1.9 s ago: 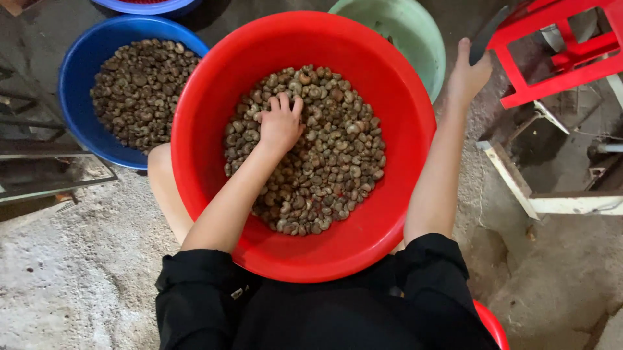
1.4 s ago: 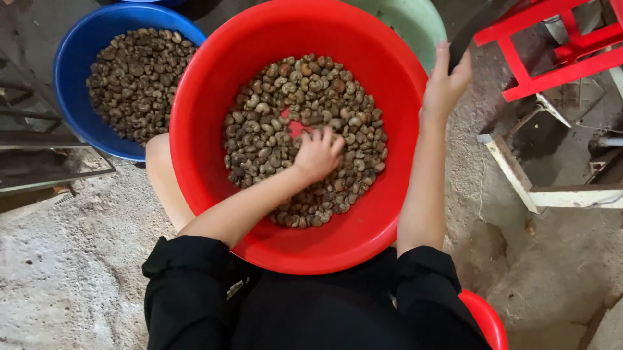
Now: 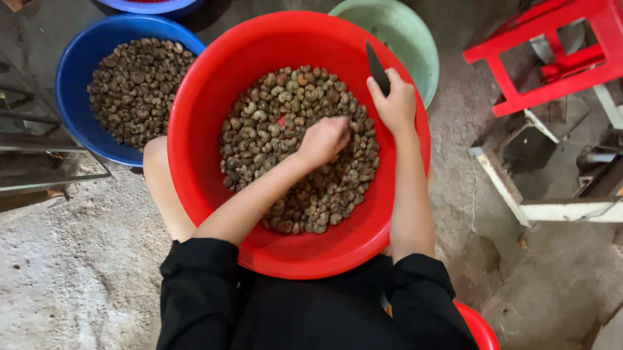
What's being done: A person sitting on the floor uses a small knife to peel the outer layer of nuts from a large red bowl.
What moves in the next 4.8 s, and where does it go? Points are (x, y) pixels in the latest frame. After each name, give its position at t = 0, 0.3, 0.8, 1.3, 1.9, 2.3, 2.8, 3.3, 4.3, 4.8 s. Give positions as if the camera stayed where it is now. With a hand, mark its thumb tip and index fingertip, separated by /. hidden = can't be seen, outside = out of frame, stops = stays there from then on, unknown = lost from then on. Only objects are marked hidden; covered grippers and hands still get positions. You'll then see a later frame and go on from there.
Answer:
small dark-bladed knife: (378, 72) (343, 70) (343, 80) (329, 84) (338, 81) (338, 89) (353, 83) (343, 84) (347, 90) (331, 101)
cashew nut: hidden (317, 88) (325, 87) (313, 79) (316, 77) (319, 89) (328, 96) (313, 79) (329, 109) (315, 99)
left hand: (345, 136)/(340, 130) (313, 92)/(311, 78) (322, 96)/(325, 91) (310, 85)/(312, 83) (312, 87)/(317, 85) (317, 99)/(317, 91) (328, 102)/(328, 84) (311, 88)/(312, 71) (328, 113)/(335, 99) (313, 104)/(310, 94)
right hand: (369, 78)/(379, 85) (338, 82)/(332, 89) (331, 92)/(330, 92) (331, 92)/(341, 94) (347, 90)/(352, 95) (341, 92)/(349, 98) (338, 97)/(334, 94) (347, 93)/(351, 100) (339, 109)/(335, 117) (339, 106)/(347, 118)

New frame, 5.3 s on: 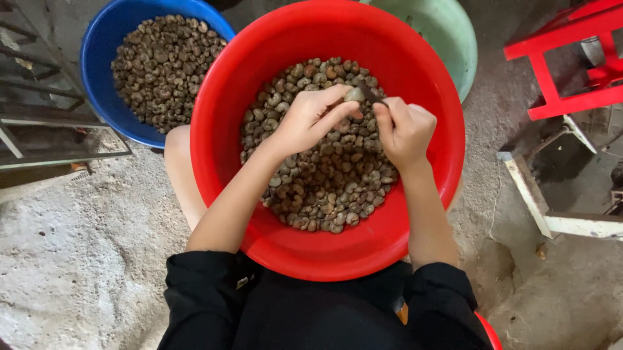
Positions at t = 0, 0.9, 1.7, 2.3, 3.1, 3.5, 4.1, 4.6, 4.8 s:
small dark-bladed knife: (371, 95) (452, 59) (417, 62) (369, 84) (376, 72) (372, 94) (379, 84) (366, 86) (364, 85)
cashew nut: hidden hidden hidden (337, 70) (341, 77) (356, 95) (356, 86) (351, 84) (349, 82)
left hand: (354, 105)/(363, 101) (338, 114)/(330, 106) (351, 110)/(343, 108) (338, 81)/(337, 64) (337, 86)/(342, 74) (355, 95)/(353, 93) (352, 95)/(356, 96) (353, 91)/(347, 103) (352, 88)/(342, 103)
right hand: (375, 103)/(382, 110) (426, 64)/(427, 65) (403, 69)/(404, 76) (373, 92)/(380, 99) (378, 88)/(379, 90) (358, 103)/(363, 95) (369, 90)/(368, 97) (368, 93)/(363, 106) (365, 92)/(369, 108)

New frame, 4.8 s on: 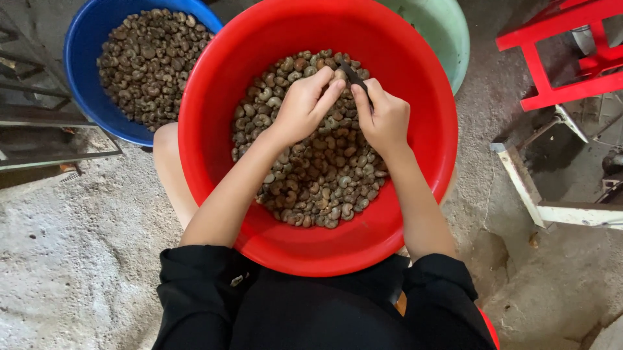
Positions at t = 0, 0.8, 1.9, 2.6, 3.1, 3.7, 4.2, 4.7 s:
small dark-bladed knife: (353, 78) (367, 78) (473, 45) (417, 54) (404, 53) (365, 71) (367, 73) (367, 80)
cashew nut: (339, 75) (352, 87) hidden hidden hidden hidden hidden hidden
cashew nut: hidden hidden hidden hidden hidden (345, 93) (343, 78) (337, 70)
left hand: (341, 81)/(332, 96) (347, 91)/(342, 106) (297, 116)/(295, 119) (338, 119)/(344, 111) (361, 124)/(361, 118) (352, 102)/(345, 87) (340, 85)/(335, 74) (331, 80)/(330, 69)
right hand: (355, 85)/(360, 101) (371, 86)/(368, 103) (459, 43)/(465, 45) (408, 59)/(412, 67) (392, 63)/(398, 69) (350, 85)/(353, 93) (372, 85)/(372, 91) (368, 89)/(379, 91)

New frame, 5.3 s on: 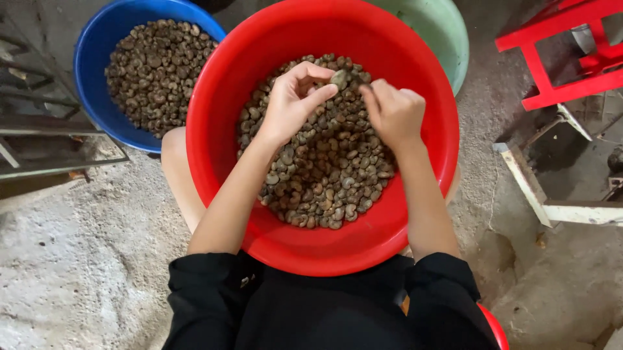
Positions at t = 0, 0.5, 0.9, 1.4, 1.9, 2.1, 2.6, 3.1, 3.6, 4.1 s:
small dark-bladed knife: (361, 82) (373, 73) (358, 75) (360, 72) (369, 70) (367, 71) (349, 77) (384, 64) (479, 55) (474, 50)
cashew nut: (339, 79) (352, 87) (333, 69) (328, 71) (349, 90) (339, 81) (333, 80) hidden hidden hidden
left hand: (332, 90)/(331, 78) (344, 98)/(349, 72) (329, 82)/(330, 64) (322, 83)/(322, 64) (348, 96)/(352, 81) (339, 90)/(338, 88) (334, 89)/(332, 90) (342, 94)/(334, 82) (366, 153)/(358, 123) (346, 194)/(359, 171)
right hand: (366, 84)/(373, 91) (360, 94)/(358, 87) (368, 83)/(376, 94) (370, 79)/(379, 92) (363, 86)/(351, 93) (372, 83)/(356, 89) (355, 90)/(356, 94) (363, 79)/(367, 80) (459, 51)/(471, 52) (458, 54)/(462, 58)

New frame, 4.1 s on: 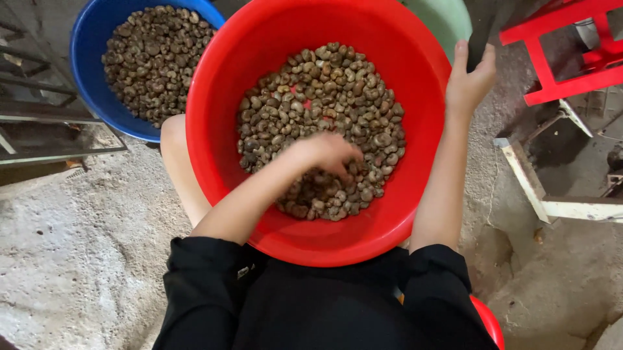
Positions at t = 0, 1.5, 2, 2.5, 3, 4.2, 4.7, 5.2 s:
small dark-bladed knife: (478, 39) (437, 44) (422, 54) (378, 67) (374, 68) (362, 77) (378, 68) (382, 69)
cashew nut: hidden hidden (360, 73) (361, 66) (353, 61) (347, 64) (359, 88) (368, 91)
left hand: (346, 183)/(359, 161) (353, 97)/(351, 80) (368, 76)/(363, 76) (352, 74)/(359, 74) (343, 67)/(357, 76) (346, 75)/(345, 54) (358, 92)/(359, 78) (371, 96)/(374, 76)
right hand: (462, 42)/(466, 47) (430, 53)/(435, 54) (418, 60)/(420, 73) (384, 78)/(391, 88) (379, 80)/(389, 90) (373, 90)/(376, 97) (371, 85)/(370, 97) (382, 84)/(374, 102)

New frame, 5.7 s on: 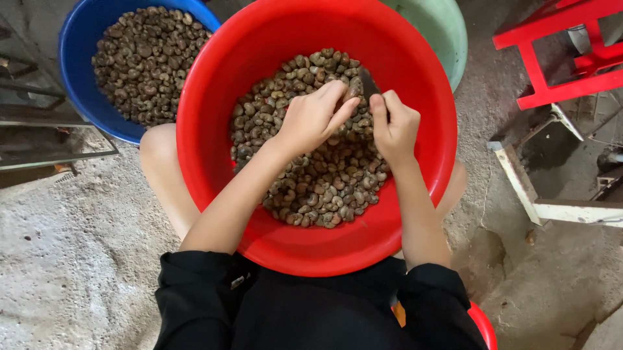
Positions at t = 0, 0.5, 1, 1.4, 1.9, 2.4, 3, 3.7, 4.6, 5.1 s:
small dark-bladed knife: (369, 86) (369, 83) (370, 77) (477, 50) (378, 71) (357, 76) (362, 85) (386, 76) (366, 81) (370, 86)
cashew nut: (353, 89) (349, 94) (357, 106) hidden hidden hidden hidden hidden hidden hidden
cashew nut: hidden hidden hidden hidden (343, 87) (341, 72) (337, 72) (360, 92) (346, 77) (351, 82)
left hand: (355, 102)/(345, 102) (347, 98)/(338, 106) (359, 114)/(346, 106) (318, 115)/(322, 108) (342, 93)/(348, 87) (340, 83)/(334, 64) (337, 84)/(332, 68) (350, 94)/(358, 85) (341, 83)/(349, 79) (348, 93)/(348, 83)
right hand: (375, 96)/(374, 115) (371, 94)/(390, 113) (370, 92)/(359, 109) (450, 44)/(470, 55) (370, 85)/(368, 83) (363, 92)/(362, 86) (369, 92)/(373, 99) (369, 90)/(365, 88) (366, 89)/(375, 94) (370, 95)/(383, 101)

